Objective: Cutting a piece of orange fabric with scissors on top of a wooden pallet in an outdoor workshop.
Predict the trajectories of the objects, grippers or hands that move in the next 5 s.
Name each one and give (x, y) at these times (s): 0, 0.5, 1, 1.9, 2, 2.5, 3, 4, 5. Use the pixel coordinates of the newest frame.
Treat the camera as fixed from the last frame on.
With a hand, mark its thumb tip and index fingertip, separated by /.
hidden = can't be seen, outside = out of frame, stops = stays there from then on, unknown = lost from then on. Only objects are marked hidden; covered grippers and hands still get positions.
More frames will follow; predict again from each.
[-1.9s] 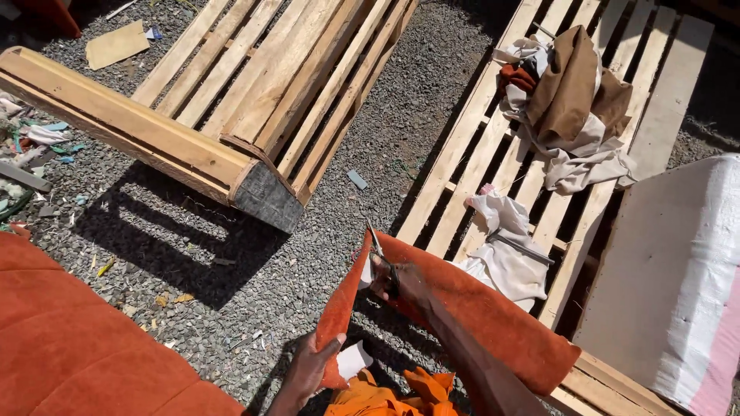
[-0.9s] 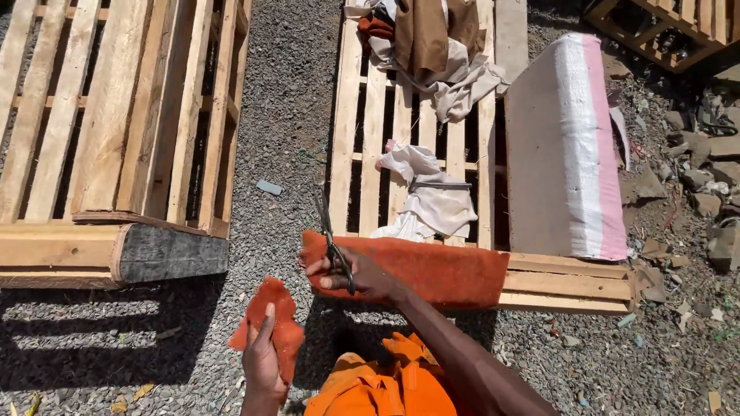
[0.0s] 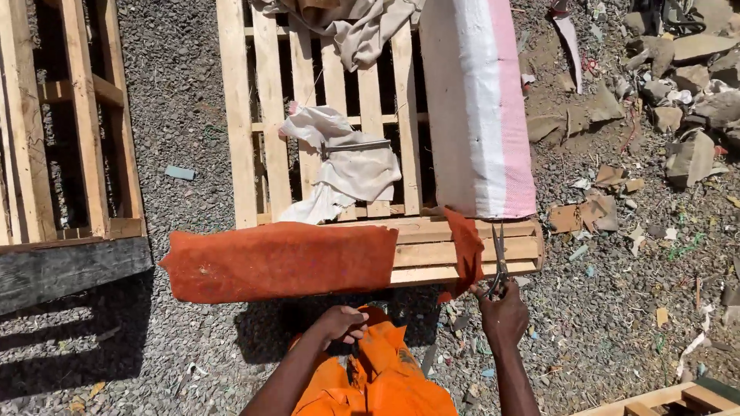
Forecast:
metal scissors with dark handles: (499, 263) (414, 200) (396, 204) (462, 216) (466, 229) (461, 241) (437, 264) (310, 326) (291, 332)
large orange fabric piece: (281, 262) (283, 250) (270, 265) (343, 196) (346, 225) (344, 263) (332, 273) (332, 263) (310, 269)
orange fabric strip: (465, 250) (455, 237) stops
left hand: (368, 309)/(363, 311) (355, 279)/(346, 273) (308, 294)/(296, 287) (313, 241)/(295, 244) (324, 264)/(312, 266) (306, 273)/(301, 253) (296, 286)/(294, 280) (300, 295)/(305, 299) (310, 307)/(310, 307)
right hand: (469, 285)/(491, 291) (396, 232)/(414, 224) (382, 232)/(394, 230) (429, 230)/(444, 231) (440, 248)/(451, 251) (441, 264)/(453, 264) (412, 285)/(436, 300) (300, 335)/(311, 360) (279, 336)/(297, 367)

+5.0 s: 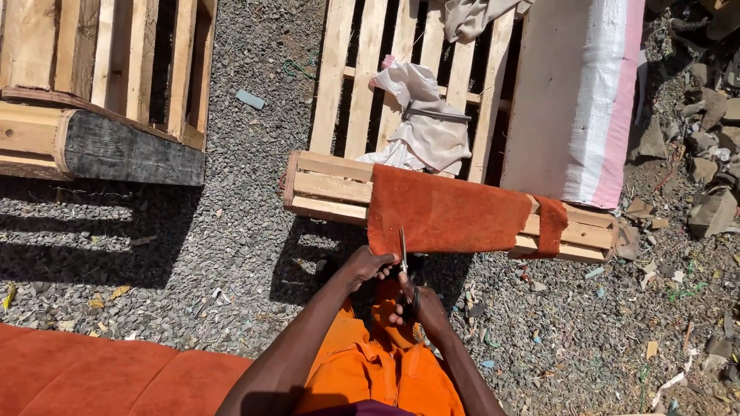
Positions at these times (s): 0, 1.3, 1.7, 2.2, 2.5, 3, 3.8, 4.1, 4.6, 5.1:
metal scissors with dark handles: (405, 268) (405, 252) (404, 250) (396, 240) (392, 244) (389, 243) (385, 233) (385, 225) (386, 209) (380, 190)
large orange fabric piece: (445, 213) (440, 217) (436, 218) (428, 217) (424, 209) (422, 208) (424, 207) (422, 206) (426, 204) (431, 209)
left hand: (397, 257)/(391, 258) (405, 266)/(398, 280) (392, 292)/(379, 302) (390, 314)/(395, 305) (383, 329)/(387, 305) (369, 237)/(353, 228) (381, 230)/(374, 232) (382, 237)/(374, 237) (374, 262)/(364, 280) (382, 289)/(368, 295)
right hand: (396, 269)/(403, 302) (401, 256)/(401, 285) (402, 251)/(399, 280) (394, 249)/(393, 270) (388, 249)/(391, 281) (380, 247)/(394, 271) (380, 242)/(391, 268) (379, 226)/(378, 251) (387, 203)/(383, 240) (381, 180)/(377, 212)

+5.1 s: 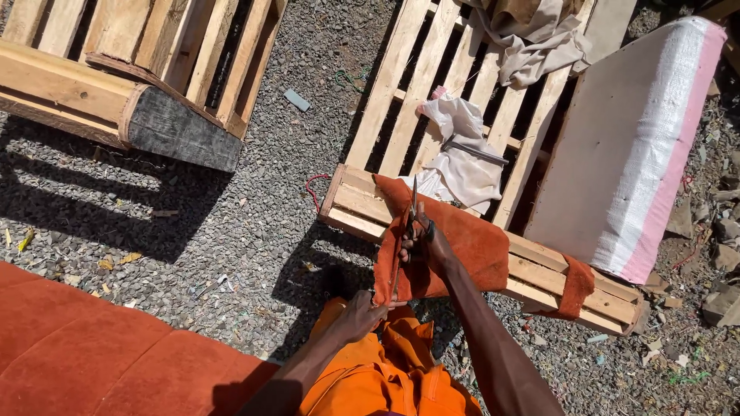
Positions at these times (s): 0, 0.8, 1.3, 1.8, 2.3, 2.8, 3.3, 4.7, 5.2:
metal scissors with dark handles: (413, 213) (412, 214) (399, 205) (386, 201) (399, 215) (383, 194) (381, 171) (468, 145) (576, 283)
large orange fabric piece: (456, 240) (455, 237) (449, 237) (445, 237) (438, 233) (437, 232) (431, 228) (466, 238) (466, 238)
orange fabric strip: hidden hidden hidden hidden hidden hidden hidden (442, 192) (577, 235)
left hand: (392, 309)/(376, 312) (401, 217)/(383, 209) (376, 227)/(375, 225) (363, 220)/(355, 222) (375, 184)/(377, 191) (364, 184)/(361, 182) (357, 185)/(358, 181) (381, 179)/(371, 174) (533, 177)/(540, 173)
right hand: (417, 204)/(405, 233) (410, 217)/(406, 242) (391, 203)/(393, 230) (380, 196)/(383, 227) (392, 222)/(389, 256) (384, 193)/(377, 223) (379, 161)/(364, 192) (467, 157)/(424, 165) (551, 298)/(554, 304)

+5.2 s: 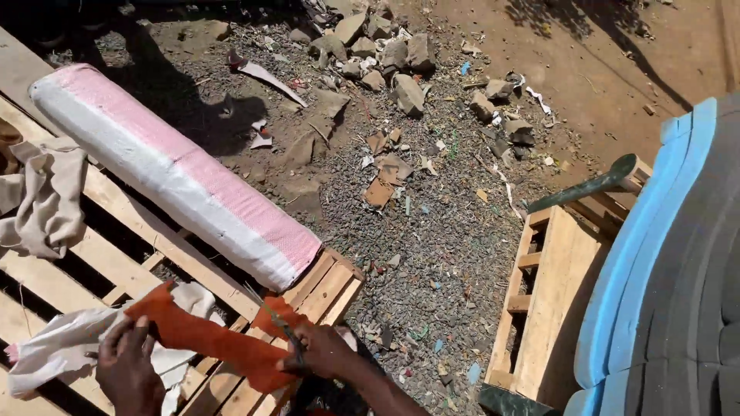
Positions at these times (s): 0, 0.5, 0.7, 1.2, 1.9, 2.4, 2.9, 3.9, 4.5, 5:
metal scissors with dark handles: (281, 324) (281, 337) (229, 380) (215, 407) (158, 369) (239, 370) outside outside outside outside
orange fabric strip: (208, 336) (293, 331) (280, 326) stops
right hand: (281, 368)/(297, 354) (299, 364)/(305, 347) (257, 403)/(253, 377) outside (157, 414)/(166, 398) (247, 410)/(270, 393) outside outside outside outside

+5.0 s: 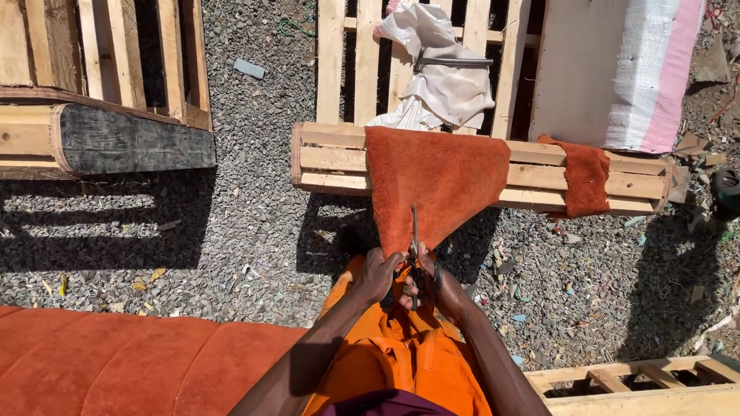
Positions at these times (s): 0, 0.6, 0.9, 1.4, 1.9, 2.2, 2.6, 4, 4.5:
metal scissors with dark handles: (416, 247) (419, 223) (423, 186) (424, 171) (424, 188) (421, 187) (412, 186) (389, 171) (387, 180)
large orange fabric piece: (432, 181) (430, 177) (437, 170) (436, 166) (430, 160) (435, 163) (427, 164) (411, 162) (406, 161)
left hand: (404, 248)/(392, 247) (392, 265)/(375, 294) (406, 288)/(376, 306) (397, 305)/(374, 292) (393, 166)/(371, 173) (395, 169)/(392, 173) (398, 164)/(387, 167) (376, 216)/(375, 224) (378, 221)/(379, 230)
right hand: (422, 244)/(400, 277) (428, 224)/(410, 251) (435, 176)/(416, 214) (421, 171)/(428, 199) (426, 194)/(428, 226) (419, 191)/(420, 224) (407, 193)/(412, 223) (398, 155)/(391, 196) (390, 184)/(394, 210)

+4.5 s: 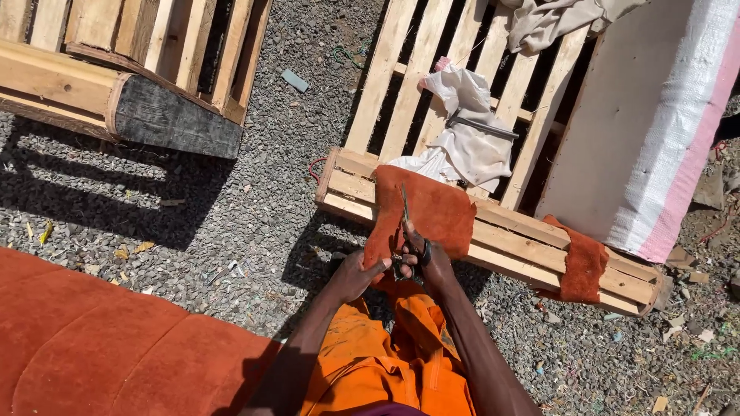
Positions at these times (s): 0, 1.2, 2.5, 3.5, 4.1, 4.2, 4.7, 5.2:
metal scissors with dark handles: (406, 223) (394, 225) (393, 198) (447, 139) (498, 258) (497, 288) (601, 286) (615, 290)
large orange fabric piece: (428, 210) (421, 213) (417, 199) (429, 212) (438, 204) stops
orange fabric strip: hidden hidden hidden (395, 212) (385, 187) (404, 198) (593, 251) (570, 261)
left hand: (387, 258)/(385, 267) (380, 202)/(364, 202) (384, 212)/(368, 195) (397, 232)/(388, 241) (390, 149)/(392, 154) (417, 154)/(422, 162) (637, 230)/(630, 229) (360, 231)/(356, 236)
right hand: (408, 227)/(405, 252) (388, 233)/(393, 266) (398, 195)/(393, 230) (456, 126)/(440, 160) (495, 265)/(481, 288) (488, 292)/(481, 315) (558, 283)/(571, 288) (577, 293)/(593, 307)

